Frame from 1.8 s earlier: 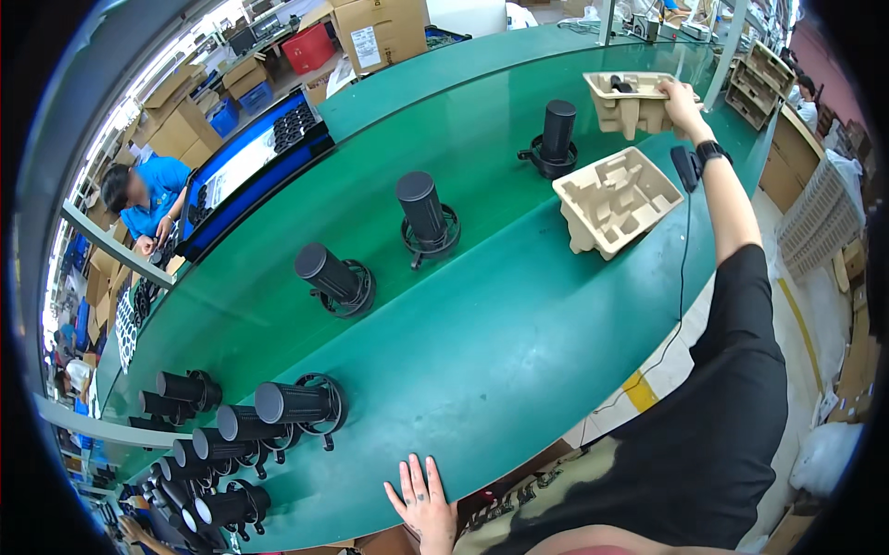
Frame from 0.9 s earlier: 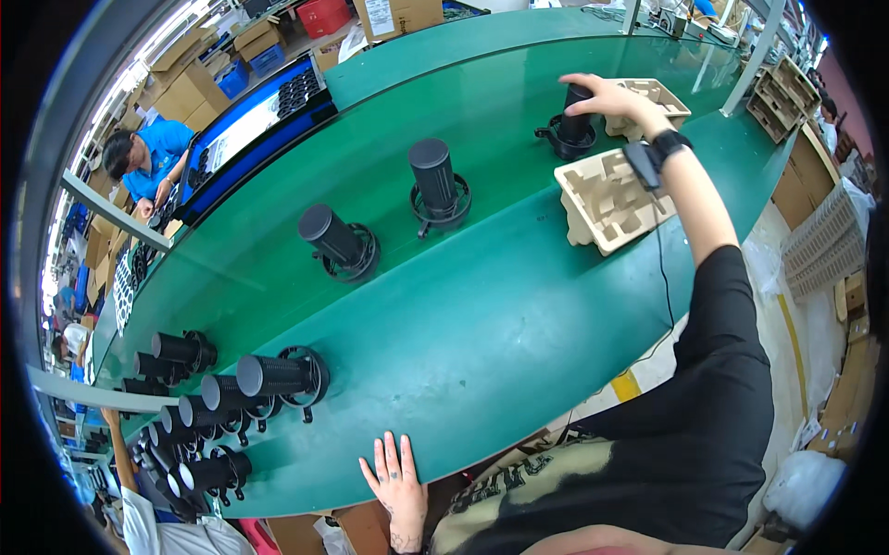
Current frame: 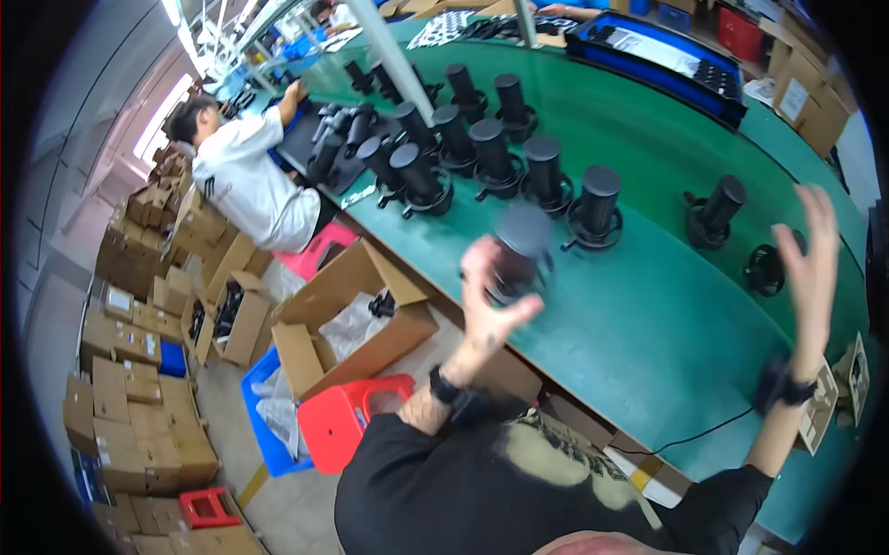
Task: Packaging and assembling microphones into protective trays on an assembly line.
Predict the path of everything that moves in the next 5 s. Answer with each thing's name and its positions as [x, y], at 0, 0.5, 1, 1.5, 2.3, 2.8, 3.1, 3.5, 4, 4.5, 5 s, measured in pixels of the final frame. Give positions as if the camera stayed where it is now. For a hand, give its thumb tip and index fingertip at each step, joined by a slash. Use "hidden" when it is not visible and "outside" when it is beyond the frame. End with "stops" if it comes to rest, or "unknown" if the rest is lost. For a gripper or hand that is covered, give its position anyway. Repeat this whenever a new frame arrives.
black microphone with shock mount: [517, 257] [474, 208] [463, 201] [462, 192] stops
black microphone with shock mount: [771, 265] [777, 263] [572, 301] [513, 246] [509, 230] stops
black microphone with shock mount: [717, 212] [717, 212] [717, 212] [717, 212] [600, 321] [576, 278] [567, 268] [506, 288] [516, 293] [723, 356] [855, 384]
left hand: [542, 306]/[503, 246] [494, 240]/[454, 209] [477, 243]/[450, 216] [509, 290]/[489, 253] [527, 334]/[525, 311] [559, 327]/[549, 281] [553, 323]/[534, 276] [522, 330]/[517, 319] [511, 313]/[509, 311] [709, 353]/[695, 337] unknown
right hand: [783, 250]/[800, 208] [786, 251]/[795, 227] [589, 312]/[601, 246] [523, 258]/[522, 216] [597, 323]/[608, 266] [588, 332]/[621, 283] [661, 434]/[694, 414] [706, 444]/[731, 430] [696, 442]/[718, 429] [788, 413]/[799, 360] unknown

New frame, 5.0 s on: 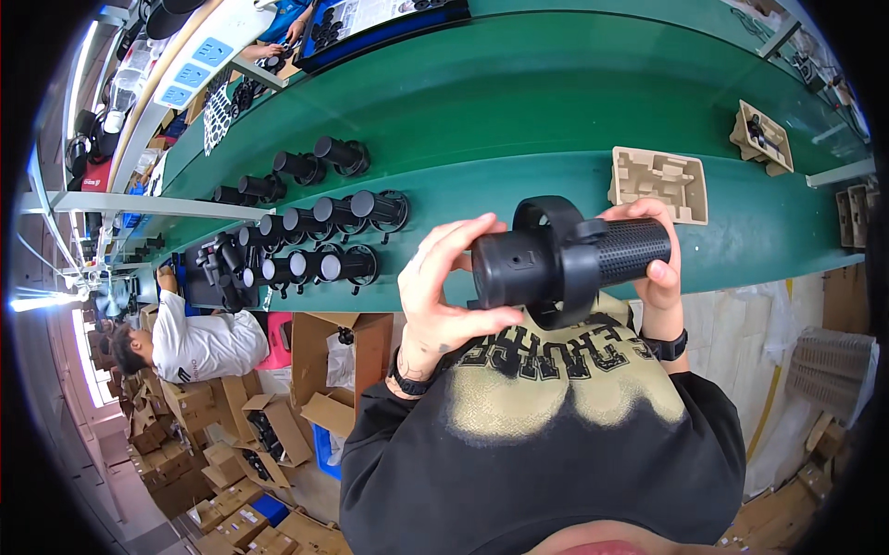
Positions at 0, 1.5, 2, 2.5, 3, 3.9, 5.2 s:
black microphone with shock mount: [569, 259] [571, 277] [562, 268] [563, 265] [638, 320] [621, 352] [638, 253]
left hand: [528, 304]/[480, 206] [565, 323]/[542, 213] [543, 293]/[535, 198] [547, 284]/[528, 186] [575, 278]/[590, 202] [568, 294]/[607, 232] [568, 272]/[605, 266]
right hand: [651, 266]/[628, 205] [635, 247]/[577, 270] [608, 257]/[566, 314] [629, 259]/[569, 291] [639, 398]/[723, 308] [638, 397]/[675, 373] [663, 246]/[699, 204]

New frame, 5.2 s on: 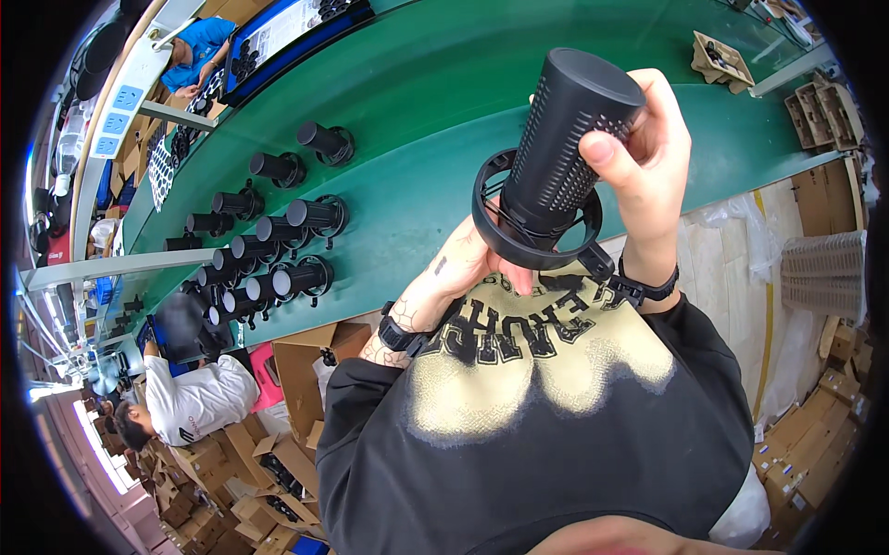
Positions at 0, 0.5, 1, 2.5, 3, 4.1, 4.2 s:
beige pulp tray: [589, 122] [589, 122] [589, 122] [589, 122] [589, 137] [669, 40] [666, 37]
black microphone with shock mount: [556, 166] [553, 164] [551, 168] [598, 125] [590, 140] [666, 41] [663, 40]
left hand: [489, 211]/[540, 204] [495, 201]/[545, 213] [492, 199]/[550, 217] [459, 218]/[453, 184] [431, 222]/[423, 204] [448, 224]/[426, 212] [513, 202]/[497, 184]
right hand: [567, 136]/[603, 91] [564, 115]/[590, 95] [555, 119]/[589, 101] [634, 123]/[632, 109] [553, 175]/[549, 147] [660, 58]/[667, 40] [692, 54]/[701, 42]

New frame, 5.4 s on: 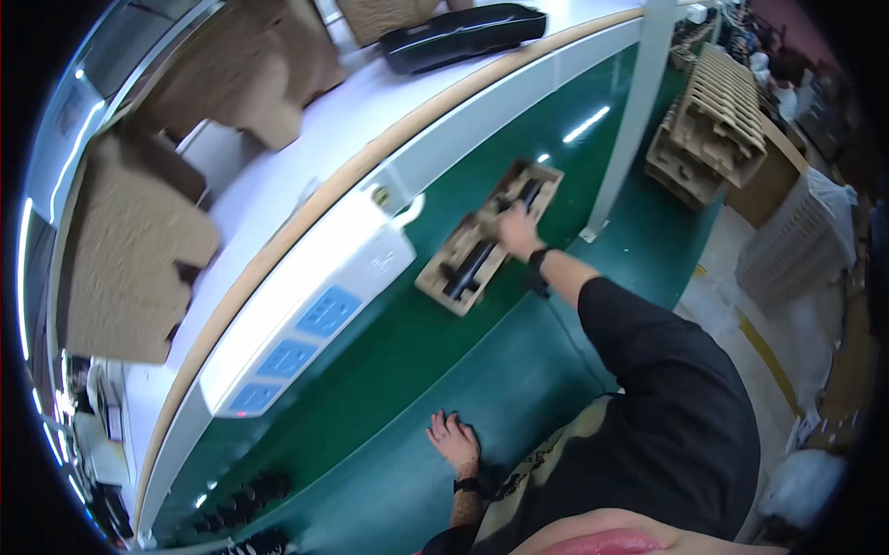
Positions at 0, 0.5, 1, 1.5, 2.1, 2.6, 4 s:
pulp tray holding a microphone: [525, 191] [581, 162] stops
beige pulp tray: [463, 264] [527, 204] stops
black microphone with shock mount: [468, 268] [527, 210] stops
beige pulp tray: hidden hidden [715, 135] [716, 299] [473, 449] [456, 474] [366, 508]
beige pulp tray: hidden hidden hidden [690, 258] hidden hidden [479, 446]
left hand: [464, 421]/[458, 411] [459, 404]/[453, 396] [465, 418]/[445, 407] [488, 384]/[504, 388] [438, 469]/[442, 475] [441, 503]/[438, 500] [399, 487]/[394, 494]
right hand: [512, 227]/[514, 218] [628, 293]/[630, 267] [742, 150]/[746, 129] [728, 224]/[716, 201] [521, 384]/[517, 370] [525, 402]/[510, 381] [540, 397]/[536, 368]

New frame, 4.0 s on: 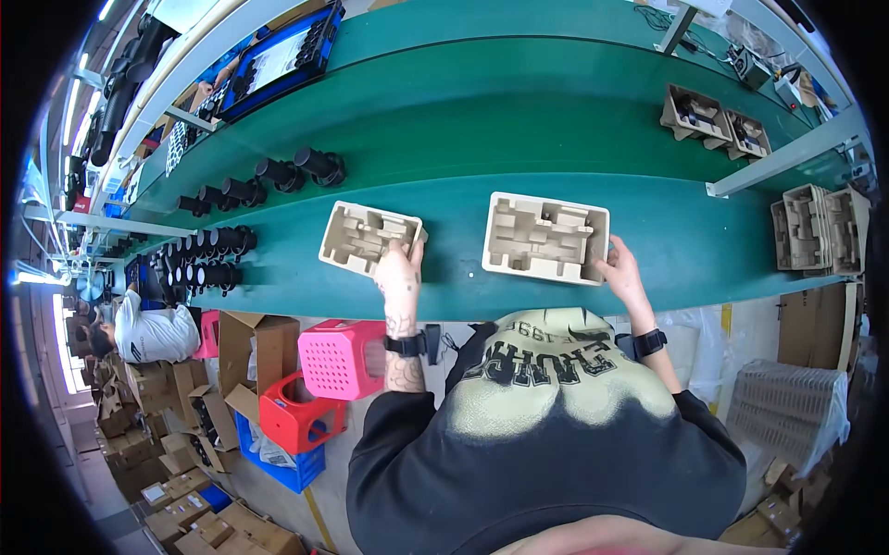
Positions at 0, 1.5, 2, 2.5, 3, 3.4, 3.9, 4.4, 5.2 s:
black microphone with shock mount: [320, 165] [320, 165] [320, 165] [320, 165] [320, 165] [309, 160] [299, 231] [273, 257] [351, 269]
beige pulp tray: [546, 239] [462, 268] [478, 248] [466, 264] [377, 271] stops
beige pulp tray: hidden [514, 251] [608, 254] [552, 200] [418, 196] stops
left hand: [417, 243]/[404, 250] [485, 241]/[479, 217] [482, 237]/[472, 214] [529, 276]/[516, 258] [344, 161]/[311, 150] [316, 174]/[305, 170] [294, 278]/[296, 232] [293, 325]/[248, 269] [393, 305]/[384, 245]
right hand: [598, 259]/[610, 235] [553, 274]/[514, 210] [634, 268]/[637, 186] [587, 250]/[593, 207] [584, 233]/[592, 208] [567, 227]/[583, 197] [362, 285]/[372, 176] [377, 276]/[385, 193] [331, 320]/[346, 243]

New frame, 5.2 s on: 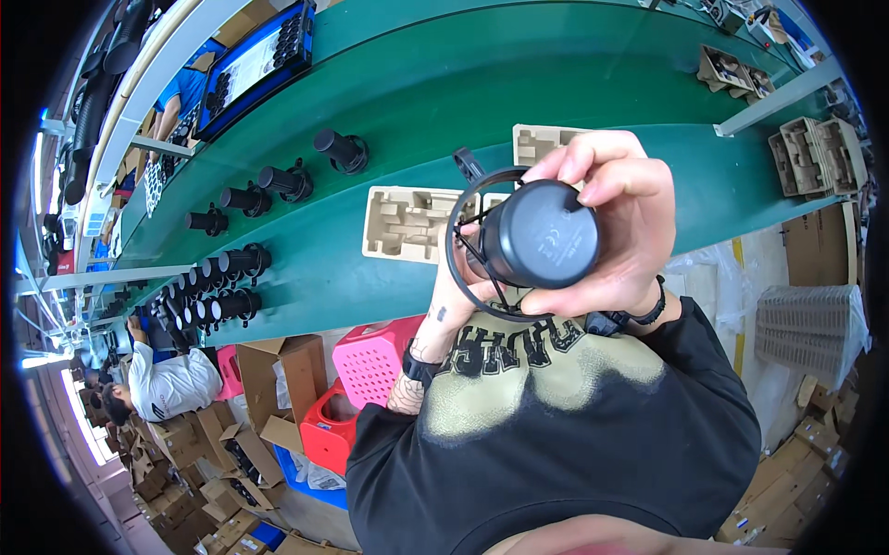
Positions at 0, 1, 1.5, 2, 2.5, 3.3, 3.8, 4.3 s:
black microphone with shock mount: [528, 239] [495, 264] [535, 281] [554, 284] [546, 205] [433, 186] [464, 192] [521, 209]
left hand: [514, 283]/[478, 220] [454, 340]/[541, 326] [486, 350]/[549, 375] [503, 381]/[591, 374] [544, 365]/[617, 262] [460, 308]/[400, 183] [497, 345]/[404, 199] [508, 289]/[426, 202]
right hand: [523, 308]/[593, 192] [528, 178]/[504, 143] [570, 201]/[538, 147] [561, 198]/[530, 146] [545, 237]/[516, 209] [548, 215]/[496, 182] [559, 228]/[503, 181] [561, 279]/[551, 226]

